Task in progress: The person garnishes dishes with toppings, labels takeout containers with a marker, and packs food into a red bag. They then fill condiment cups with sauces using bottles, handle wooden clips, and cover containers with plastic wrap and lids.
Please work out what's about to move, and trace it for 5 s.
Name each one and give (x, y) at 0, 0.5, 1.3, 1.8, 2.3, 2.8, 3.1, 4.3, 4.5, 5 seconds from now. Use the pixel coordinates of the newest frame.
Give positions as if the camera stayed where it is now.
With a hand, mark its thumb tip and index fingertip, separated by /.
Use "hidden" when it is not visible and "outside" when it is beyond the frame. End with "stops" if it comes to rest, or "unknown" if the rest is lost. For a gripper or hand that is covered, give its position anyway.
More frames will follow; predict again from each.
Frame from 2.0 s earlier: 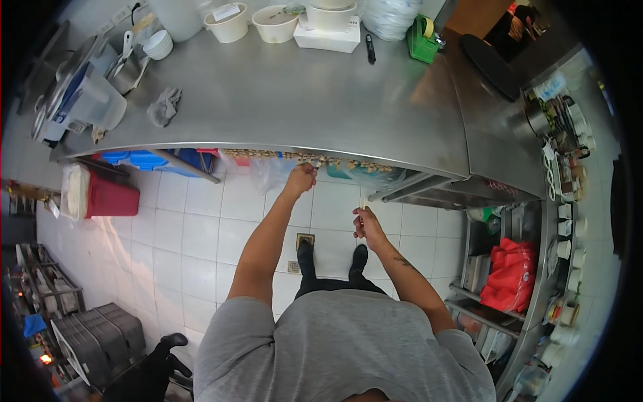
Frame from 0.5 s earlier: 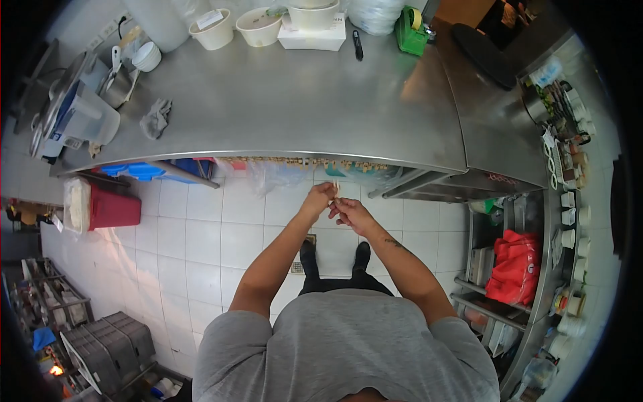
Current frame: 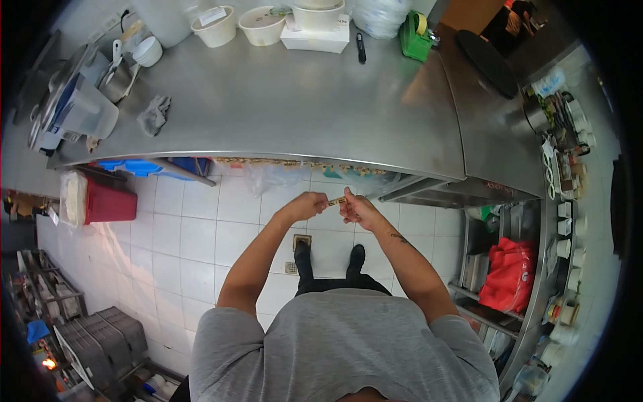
wooden clip: (335, 202) (237, 172) (232, 163) hidden hidden hidden hidden hidden hidden hidden
grey cloth: (154, 115) (154, 115) (154, 115) (154, 115) (310, 103) (260, 93) (252, 94) stops
paper tub with receipt: (214, 26) (214, 26) (214, 26) (214, 26) (214, 26) (214, 26) (214, 25) (190, 36) stops
paper bowl tied in plastic bag: (318, 3) (318, 3) (318, 3) (318, 3) (318, 3) (318, 3) (318, 3) outside (376, 30) (409, 77)
left hand: (324, 207)/(325, 207) (233, 182)/(237, 182) (232, 170)/(234, 169) (166, 119)/(171, 121) (325, 117)/(333, 103) (252, 84)/(248, 81) (199, 29)/(197, 37) (278, 6)/(283, 0) (279, 10)/(284, 3) (265, 19)/(270, 17)
right hand: (345, 191)/(343, 207) (347, 162)/(350, 153) (342, 174)/(347, 164) (373, 212)/(374, 214) (385, 164)/(387, 169) (396, 116)/(394, 115) (350, 80)/(349, 81) outside (405, 33)/(407, 34) (442, 78)/(447, 79)

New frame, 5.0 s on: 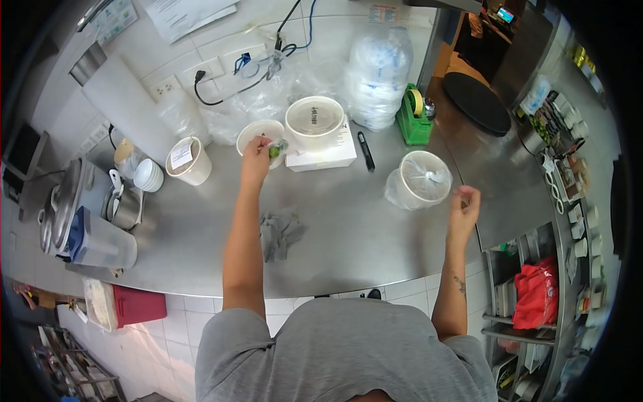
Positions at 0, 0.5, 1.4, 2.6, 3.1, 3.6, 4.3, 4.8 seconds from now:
paper bowl of soup: (314, 123) (316, 121) (300, 219) (306, 228) (312, 228) (318, 227) (338, 249) (362, 248)
clear plastic lid: (314, 116) (313, 116) (302, 226) (305, 233) (310, 232) (317, 229) (339, 252) (363, 249)
tape strip with black writing: (314, 116) (314, 115) (302, 221) (306, 228) (310, 227) (316, 224) (308, 243) (242, 299)
small bag of green citrus: (276, 150) (281, 151) (291, 153) stops
left hand: (266, 148)/(269, 144) (294, 153)/(293, 147) (305, 254)/(290, 253) (294, 259)/(289, 257) (306, 258)/(302, 259) (308, 258)/(306, 257) (278, 251)/(278, 249) (209, 303)/(208, 305)
right hand: (456, 191)/(460, 189) (331, 122)/(335, 123) (325, 232)/(331, 233) (318, 249)/(327, 249) (328, 244)/(336, 244) (333, 244)/(340, 245) (366, 241)/(367, 237) (387, 233)/(389, 225)

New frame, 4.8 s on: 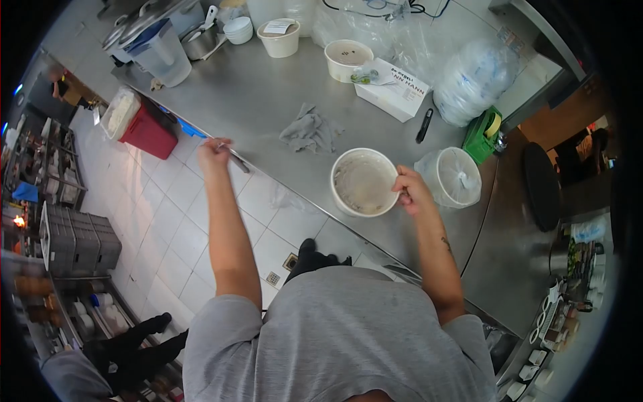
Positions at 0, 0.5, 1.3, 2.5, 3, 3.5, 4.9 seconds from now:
paper bowl of soup: (365, 183) (366, 158) (361, 145) (386, 159) (386, 159) (379, 171) (372, 158)
clear plastic lid: (365, 182) (367, 157) (362, 144) (386, 159) (386, 159) (379, 172) (298, 125)
left hand: (209, 140)/(208, 140) (336, 170)/(335, 156) (334, 158)/(335, 151) (339, 72)/(349, 70) (386, 126)/(391, 122) (371, 130)/(364, 137) (287, 142)/(288, 139)
right hand: (395, 185)/(401, 180) (392, 153)/(390, 158) (388, 144)/(384, 145) (396, 111)/(415, 93) (461, 190)/(452, 205) (410, 184)/(407, 191) (399, 174)/(397, 177)

